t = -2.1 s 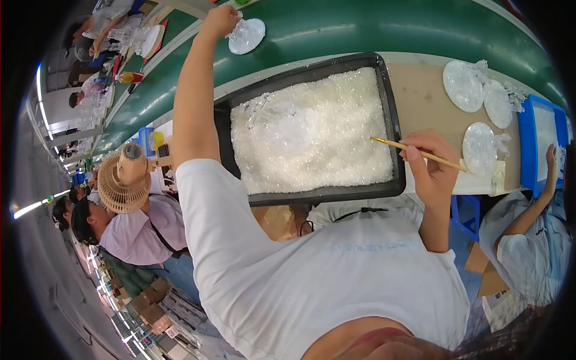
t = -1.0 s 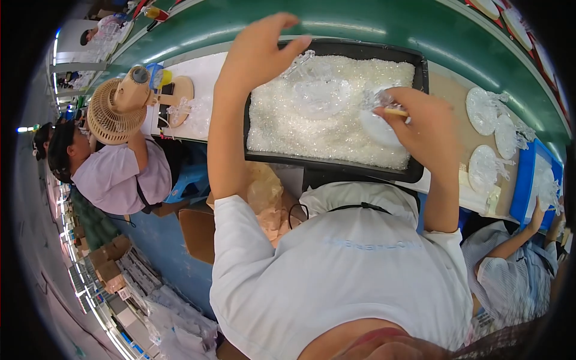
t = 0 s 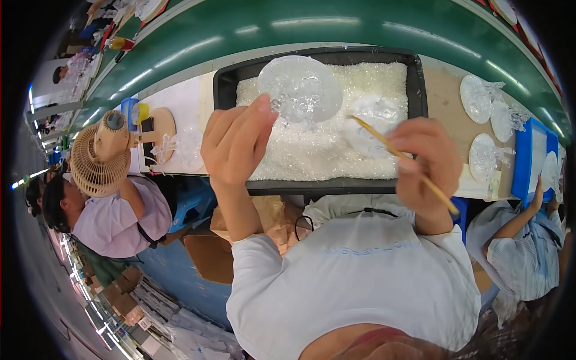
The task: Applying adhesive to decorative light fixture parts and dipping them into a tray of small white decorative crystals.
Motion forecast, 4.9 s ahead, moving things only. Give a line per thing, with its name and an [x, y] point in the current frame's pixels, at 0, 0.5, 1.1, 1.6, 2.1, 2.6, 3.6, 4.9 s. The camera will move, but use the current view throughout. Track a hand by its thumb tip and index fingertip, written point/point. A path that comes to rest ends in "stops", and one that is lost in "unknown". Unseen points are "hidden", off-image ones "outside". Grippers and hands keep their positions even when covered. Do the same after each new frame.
thin wooden glue brush: [402, 160] [371, 151] [352, 153] [359, 153] [359, 157] [359, 160] [403, 202] [517, 160]
clear ornament on round base: [297, 92] [290, 117] [290, 119] [291, 121] [288, 121] [287, 120] [284, 116] [462, 157]
clear ornament on round base: [485, 157] [485, 157] [485, 157] [485, 157] [485, 157] [485, 157] [485, 157] [498, 168]
left hand: [274, 109]/[267, 103] [253, 107]/[239, 102] [259, 116]/[249, 113] [237, 120]/[228, 118] [238, 116]/[230, 116] [244, 115]/[234, 116] [222, 122]/[218, 118] [486, 141]/[482, 132]
right hand: [398, 162]/[395, 141] [369, 155]/[368, 143] [358, 163]/[355, 154] [354, 171]/[361, 162] [355, 181]/[362, 169] [354, 178]/[360, 170] [399, 234]/[414, 220] [515, 162]/[521, 153]

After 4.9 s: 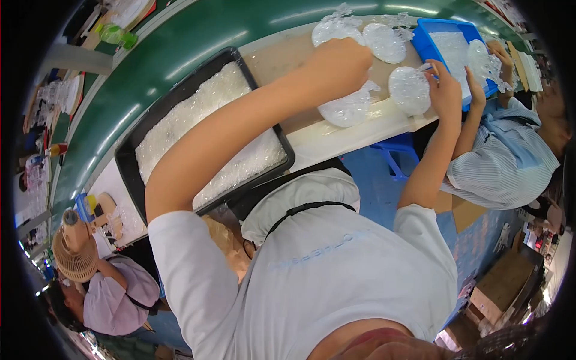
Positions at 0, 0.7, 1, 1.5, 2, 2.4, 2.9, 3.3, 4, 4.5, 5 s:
thin wooden glue brush: [428, 69] [268, 129] [229, 145] [225, 149] [229, 111] [214, 107] [214, 110] [200, 122] [207, 116] [213, 136] [226, 143]
clear ornament on round base: [347, 103] [333, 100] stops
clear ornament on round base: hidden [227, 133] [225, 135] [216, 148] [237, 143] [232, 145] [221, 144] [211, 141] [210, 135] [197, 139] [187, 134]
left hand: [362, 71]/[353, 66] [212, 150]/[212, 144] [181, 157]/[165, 131] [203, 163]/[188, 138] [216, 165]/[192, 141] [204, 166]/[187, 145] [205, 169]/[189, 147] [199, 173]/[179, 152] [209, 182]/[194, 154] [164, 150]/[169, 136] [149, 155]/[159, 133]
right hand: [427, 73]/[428, 59] [262, 130]/[241, 105] [233, 150]/[217, 126] [221, 158]/[217, 144] [229, 133]/[212, 129] [209, 138]/[206, 121] [200, 125]/[200, 112] [204, 118]/[204, 105] [216, 114]/[217, 106] [212, 130]/[192, 109] [218, 121]/[206, 111]

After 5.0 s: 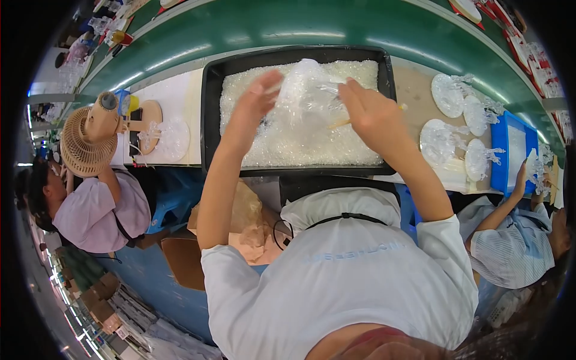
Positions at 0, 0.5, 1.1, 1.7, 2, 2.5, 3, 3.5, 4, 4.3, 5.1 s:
thin wooden glue brush: [347, 122] [339, 112] [334, 110] [331, 101] [328, 102] [330, 102] [336, 101] [339, 94] [298, 70] [308, 84] [329, 118]
clear ornament on round base: [308, 92] [305, 92] [298, 97] [290, 91] [290, 97] [288, 98] [289, 104] [290, 90] [310, 97] [304, 70] [293, 70]
left hand: [259, 86]/[274, 73] [281, 97]/[287, 75] [239, 93]/[254, 62] [262, 88]/[270, 70] [240, 98]/[252, 67] [216, 93]/[238, 61] [227, 98]/[252, 68] [198, 94]/[207, 77] [320, 88]/[305, 66] [283, 66]/[276, 62] [267, 100]/[255, 84]
right hand: [348, 100]/[346, 85] [343, 96]/[336, 71] [340, 101]/[320, 77] [349, 99]/[325, 69] [342, 99]/[316, 75] [348, 99]/[320, 74] [344, 99]/[314, 75] [347, 88]/[320, 66] [318, 66]/[320, 60] [426, 76]/[407, 53] [332, 150]/[335, 134]

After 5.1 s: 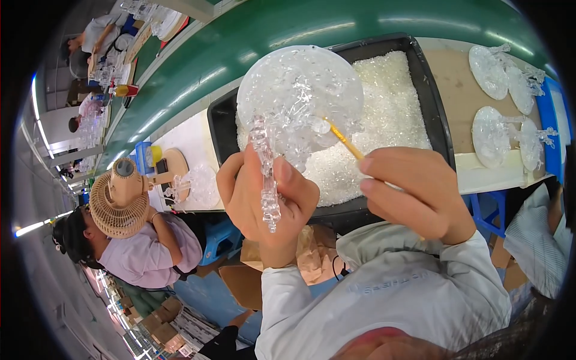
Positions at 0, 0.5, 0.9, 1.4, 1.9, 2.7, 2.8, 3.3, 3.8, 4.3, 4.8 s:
thin wooden glue brush: [362, 159] [358, 181] [361, 183] [388, 179] [386, 164] [400, 169] [409, 168] [412, 175] [422, 188] [422, 192] [402, 162]
clear ornament on round base: [297, 106] [293, 104] [292, 103] [298, 113] [300, 115] [296, 119] [296, 118] [291, 119] [284, 136] [290, 122] [289, 120]
left hand: [274, 158]/[253, 141] [267, 165]/[249, 151] [261, 165]/[247, 159] [272, 154]/[251, 142] [279, 150]/[256, 137] [276, 154]/[254, 144] [275, 156]/[255, 149] [268, 174]/[245, 163] [270, 202]/[254, 197] [271, 186]/[257, 181] [267, 150]/[251, 143]
right hand: [372, 197]/[372, 187] [373, 209]/[373, 199] [375, 209]/[376, 201] [382, 179]/[385, 183] [387, 170]/[386, 169] [402, 165]/[404, 166] [406, 165]/[405, 167] [413, 167]/[415, 169] [420, 199]/[432, 198] [421, 223]/[434, 211] [398, 164]/[402, 168]

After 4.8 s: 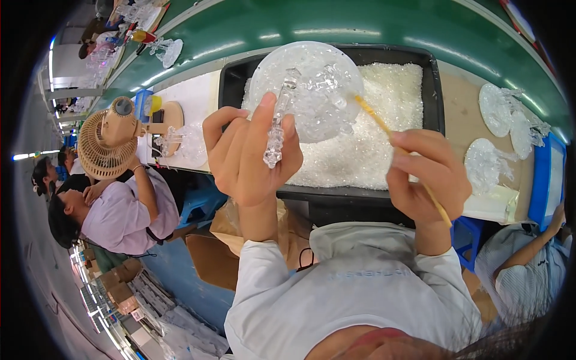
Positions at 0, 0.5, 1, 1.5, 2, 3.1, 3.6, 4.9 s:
thin wooden glue brush: [401, 153] [403, 147] [399, 151] [394, 155] [415, 177] [497, 266] [479, 194] [391, 79]
clear ornament on round base: [304, 93] [306, 96] [309, 98] [309, 97] [315, 95] [509, 197] [515, 189] [515, 189]
clear ornament on round base: [169, 51] [169, 51] [169, 51] [169, 51] [169, 51] [169, 51] [169, 51] [214, 28]
left hand: [280, 109]/[271, 94] [289, 107]/[281, 89] [291, 106]/[285, 89] [290, 105]/[280, 89] [286, 93]/[274, 85] [525, 184]/[526, 179] outside outside
right hand: [396, 155]/[402, 156] [394, 149]/[400, 154] [395, 151]/[396, 153] [397, 154]/[401, 155] [407, 181]/[426, 191] [490, 290]/[494, 276] [494, 212]/[492, 191] [338, 114]/[316, 84]

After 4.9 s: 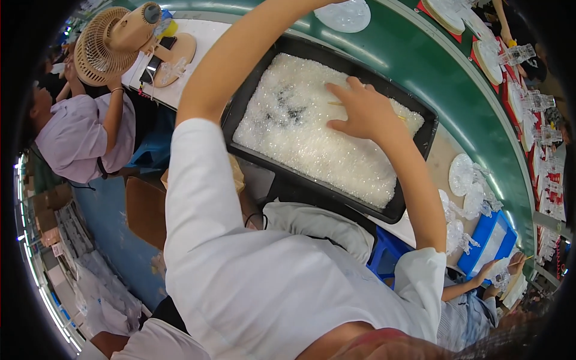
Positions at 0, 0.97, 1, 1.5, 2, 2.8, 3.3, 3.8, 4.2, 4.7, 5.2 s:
thin wooden glue brush: [396, 115] [351, 167] [353, 167] [370, 137] [369, 146] [354, 169] [334, 158] [335, 165] [342, 155] [348, 162] [391, 144]
clear ornament on round base: [343, 14] [316, 100] [315, 100] [307, 101] [297, 101] [320, 102] [319, 108] [321, 95] [316, 99] [315, 100] [329, 111]
left hand: outside [315, 70]/[313, 64] [316, 72]/[315, 64] [320, 74]/[322, 68] [327, 71]/[331, 56] [320, 83]/[329, 75] [325, 87]/[341, 82] [316, 93]/[318, 81] [297, 88]/[312, 72] [314, 90]/[290, 77] [297, 121]/[299, 95]
right hand: [339, 121]/[333, 88] [336, 171]/[322, 152] [342, 170]/[327, 151] [357, 153]/[370, 114] [370, 152]/[366, 136] [371, 165]/[348, 158] [361, 163]/[336, 158] [357, 162]/[336, 158] [333, 166]/[329, 163] [348, 162]/[351, 156] [388, 153]/[376, 127]

